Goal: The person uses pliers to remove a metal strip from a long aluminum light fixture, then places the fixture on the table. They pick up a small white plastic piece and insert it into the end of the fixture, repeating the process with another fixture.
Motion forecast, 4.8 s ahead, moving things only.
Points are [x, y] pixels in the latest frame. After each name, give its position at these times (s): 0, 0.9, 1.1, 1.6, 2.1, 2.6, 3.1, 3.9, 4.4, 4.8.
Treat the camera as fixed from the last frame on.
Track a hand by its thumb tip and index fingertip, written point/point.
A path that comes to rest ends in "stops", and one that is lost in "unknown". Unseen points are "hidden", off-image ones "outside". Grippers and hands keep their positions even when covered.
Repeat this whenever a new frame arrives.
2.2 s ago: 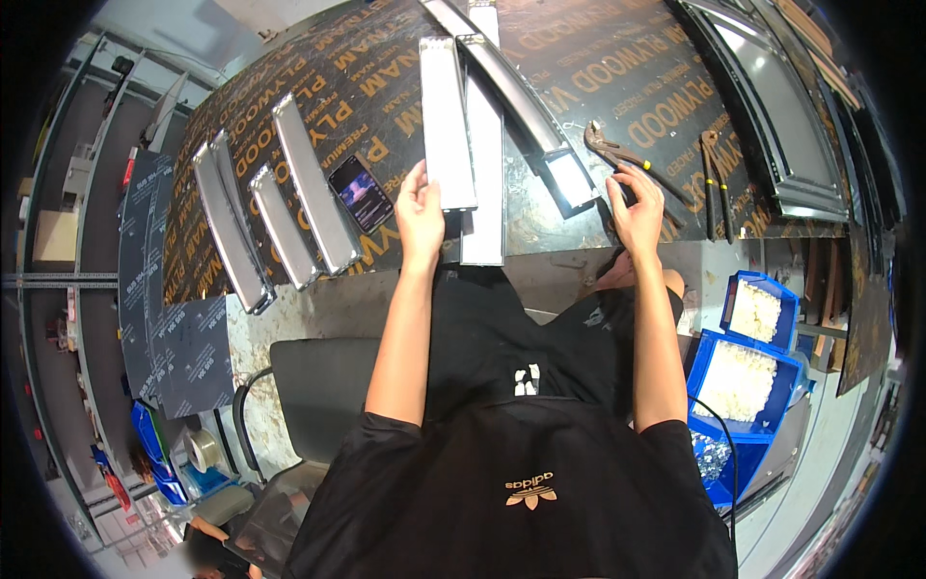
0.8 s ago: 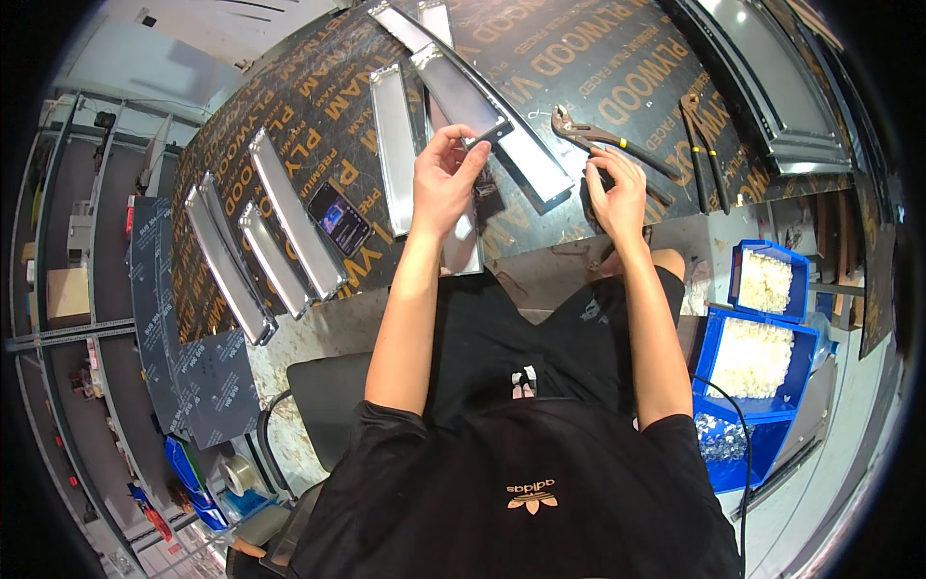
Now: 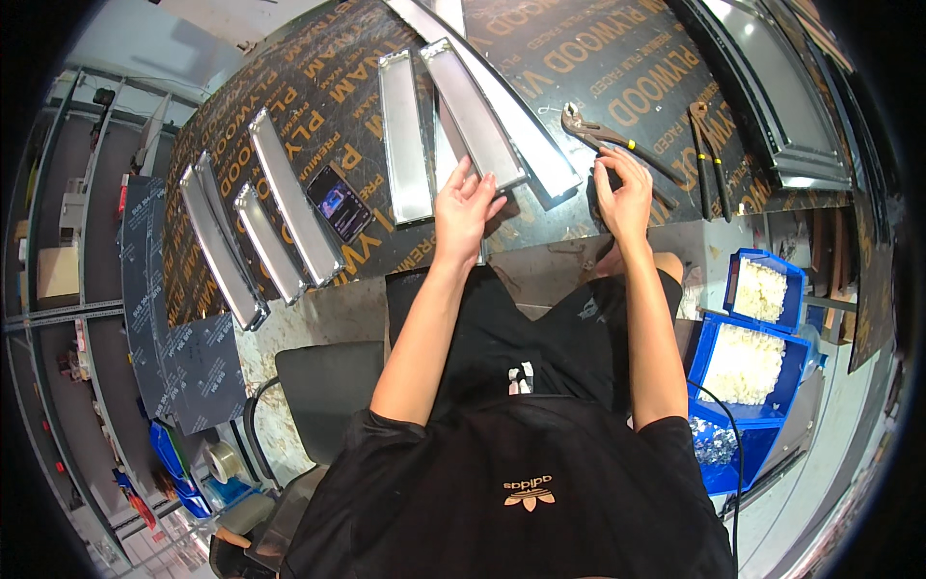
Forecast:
short aluminum panel: [473, 114] [503, 82] [517, 87] [320, 115] [326, 110] stops
left hand: [490, 175]/[464, 155] [523, 242]/[475, 176] [522, 234]/[480, 170] [343, 182]/[328, 170] [340, 137]/[318, 129] [422, 242]/[410, 222] [429, 220]/[415, 203] [426, 228]/[404, 206] [420, 229]/[403, 218] [525, 261]/[519, 250]
right hand: [599, 166]/[602, 164] [600, 165]/[604, 162] [602, 166]/[605, 163] [605, 164]/[607, 161] [602, 162]/[608, 156] [608, 160]/[610, 155] [603, 158]/[607, 154] [603, 152]/[606, 146] [523, 235]/[528, 235] [510, 284]/[518, 277]

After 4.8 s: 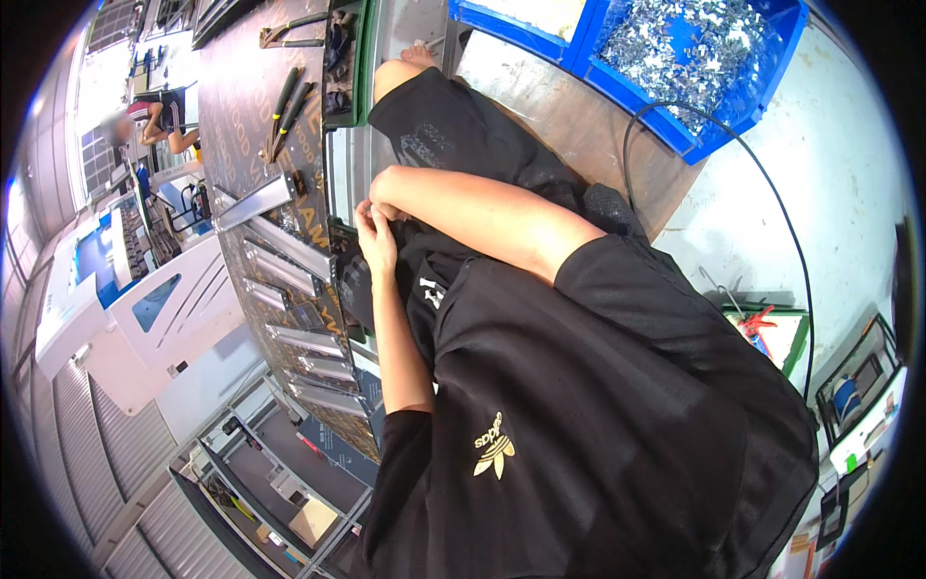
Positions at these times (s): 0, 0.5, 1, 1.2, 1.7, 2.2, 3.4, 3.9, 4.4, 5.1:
left hand: [378, 206]/[376, 204] [416, 213]/[408, 214] [428, 216]/[406, 206] [424, 222]/[405, 209] [415, 294]/[406, 307] [412, 279]/[400, 296] [389, 285]/[389, 276] [419, 311]/[419, 302] [420, 318]/[420, 310] [440, 359]/[441, 355]
right hand: [392, 226]/[401, 212] [414, 208]/[417, 197] [427, 203]/[427, 192] [430, 201]/[429, 187] [429, 174]/[439, 153] [425, 129]/[423, 122] [464, 178]/[468, 165] [500, 176]/[503, 176] [498, 183]/[499, 186] [451, 203]/[454, 195]

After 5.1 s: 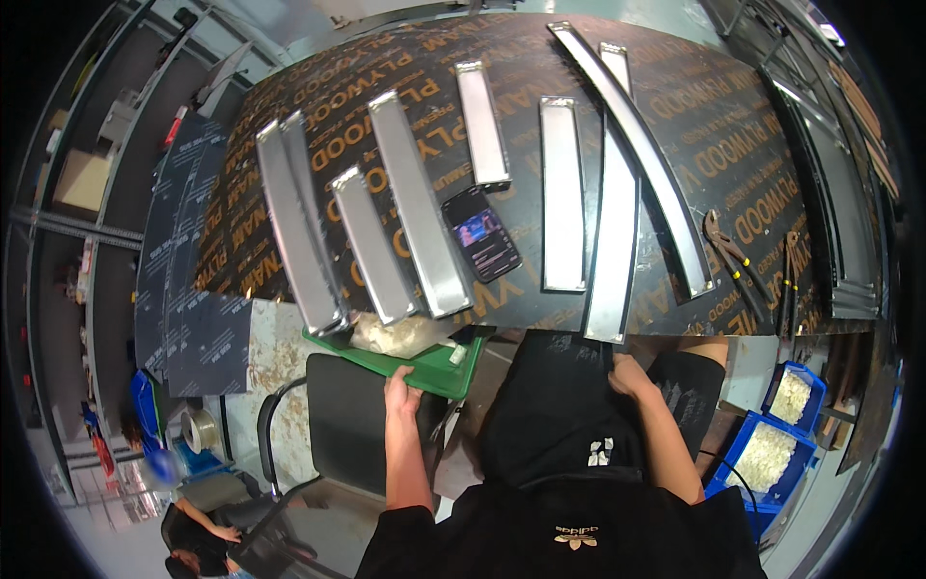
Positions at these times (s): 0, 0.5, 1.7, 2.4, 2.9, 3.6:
green plastic bin: [398, 355] [377, 401] [763, 185] [747, 163] stops
clear plastic bag of white pieces: [401, 336] [386, 400] [766, 177] [750, 165] [756, 160] [757, 152]
left hand: [409, 362]/[408, 355] [377, 473]/[373, 465] [675, 140]/[671, 148] [695, 100]/[674, 84] [601, 347]/[592, 344] [603, 312]/[591, 334]
right hand: [611, 372]/[611, 366] [630, 356]/[625, 346] [608, 321]/[603, 318] [638, 333]/[630, 335] [788, 196]/[789, 194] [754, 156]/[757, 142]

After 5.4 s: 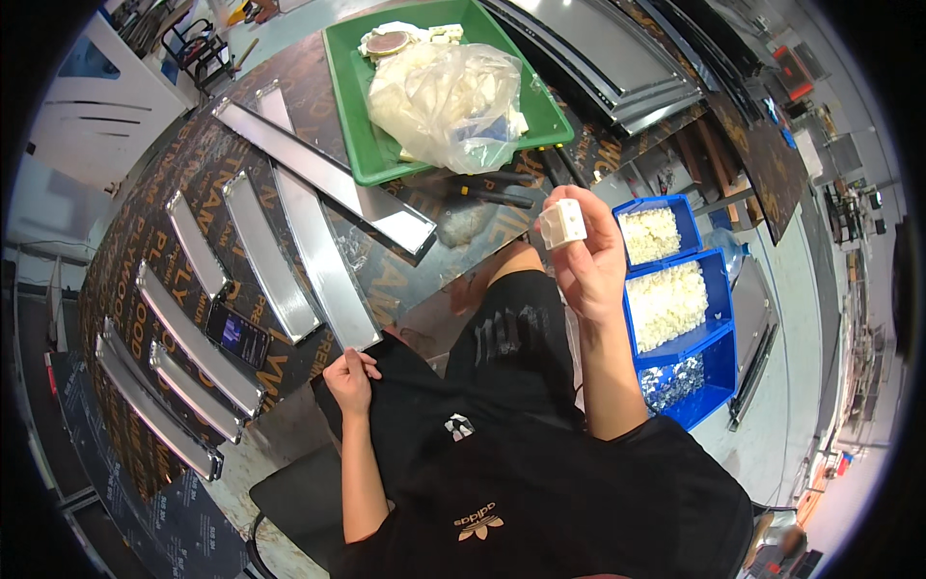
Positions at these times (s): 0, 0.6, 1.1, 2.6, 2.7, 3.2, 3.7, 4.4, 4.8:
long aluminum panel: [310, 224] [310, 224] [310, 224] [345, 263] [345, 262] [347, 264] [350, 266] [356, 266] [335, 249]
small white plastic piece: [563, 223] [529, 246] [472, 308] [449, 337] [447, 345] [460, 344] [458, 344] [436, 286] [415, 254]
left hand: [347, 345]/[371, 362] [351, 341]/[372, 358] [377, 346]/[355, 339] [390, 350]/[353, 333] [390, 350]/[353, 333] unknown
right hand: [560, 245]/[562, 180] [513, 274]/[535, 217] [473, 315]/[466, 299] [451, 344]/[445, 333] [453, 351]/[445, 341] [452, 359]/[440, 325] [457, 359]/[429, 319] [438, 284]/[431, 278] [412, 265]/[410, 252]

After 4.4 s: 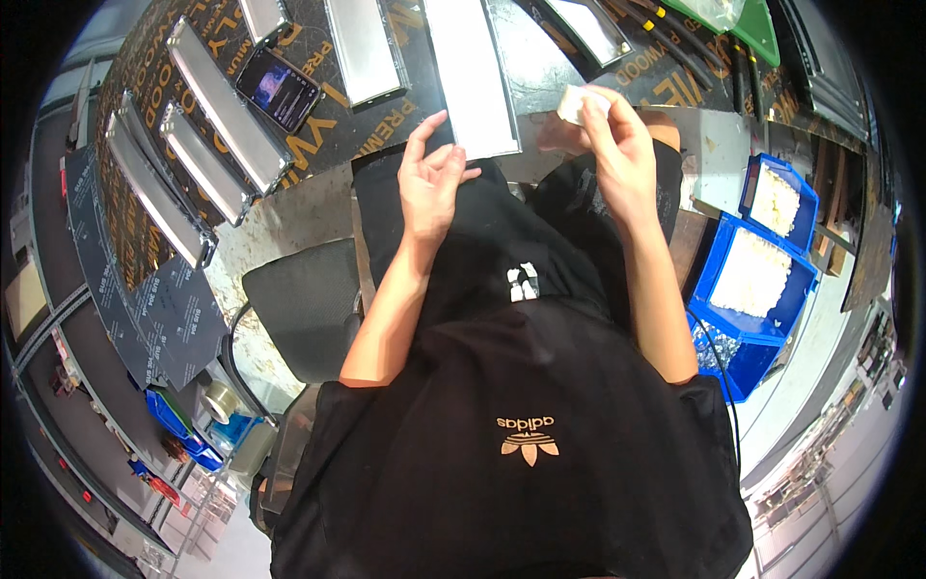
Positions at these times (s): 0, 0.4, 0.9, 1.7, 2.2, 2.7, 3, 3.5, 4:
long aluminum panel: [466, 46] [440, 15] [442, 17] [422, 34] [408, 10] [405, 2] [415, 24] [441, 74] [441, 139]
long aluminum panel: [579, 20] [579, 20] outside outside outside outside outside [633, 87] [633, 87]
small white plastic piece: [580, 104] [564, 57] [641, 44] [584, 92] [579, 153] [541, 118] [577, 141] [502, 170] [473, 240]
left hand: [465, 151]/[439, 114] [441, 148]/[453, 124] [441, 150]/[454, 120] [380, 133]/[463, 122] [381, 142]/[446, 120] [369, 141]/[437, 116] [388, 137]/[462, 119] [442, 177]/[500, 169] [428, 221]/[498, 206]
right hand: [586, 103]/[574, 92] [557, 66]/[555, 53] [658, 49]/[634, 34] [572, 95]/[567, 82] [567, 164]/[571, 142] [536, 133]/[546, 117] [575, 149]/[586, 131] [506, 179]/[505, 144] [474, 252]/[474, 229]

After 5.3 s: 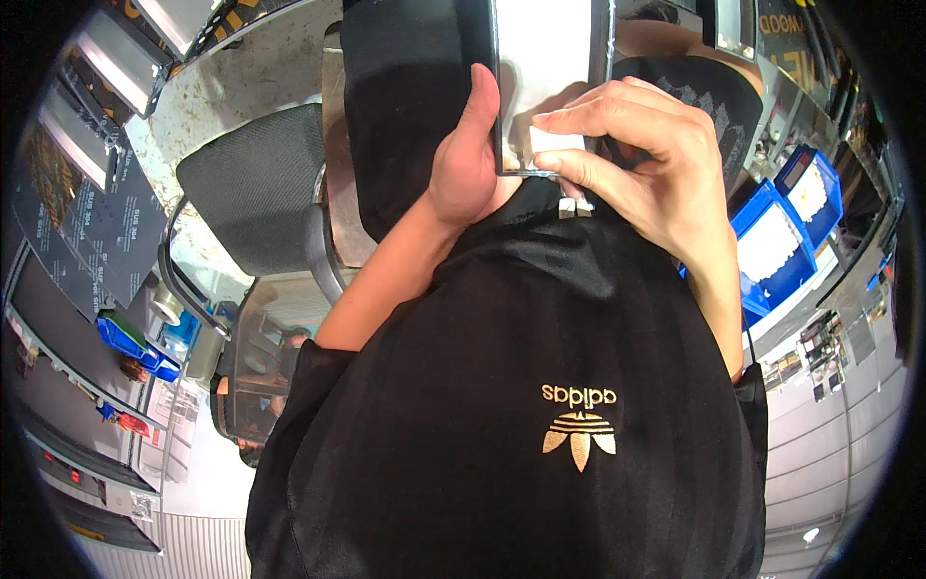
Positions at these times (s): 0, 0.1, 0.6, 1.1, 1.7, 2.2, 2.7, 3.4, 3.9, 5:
long aluminum panel: [550, 43] [548, 46] [545, 57] [548, 59] [558, 53] [571, 54] [567, 54] [563, 47] stops
small white plastic piece: [556, 143] [557, 143] [556, 137] [559, 139] [559, 135] [577, 135] [568, 130] [568, 127] [571, 126] [560, 127]
left hand: [452, 65]/[575, 67] [454, 64]/[572, 67] [454, 64]/[573, 75] [451, 65]/[570, 79] [458, 63]/[579, 74] [582, 139]/[567, 71] [577, 134]/[567, 81] [580, 130]/[565, 87] [580, 130]/[565, 83] [534, 90]/[563, 75]
right hand: [554, 166]/[552, 124] [555, 164]/[553, 123] [552, 157]/[548, 123] [552, 158]/[551, 123] [573, 143]/[564, 117] [575, 136]/[595, 68] [579, 136]/[588, 81] [573, 126]/[588, 89] [579, 125]/[588, 79] [578, 104]/[578, 78]

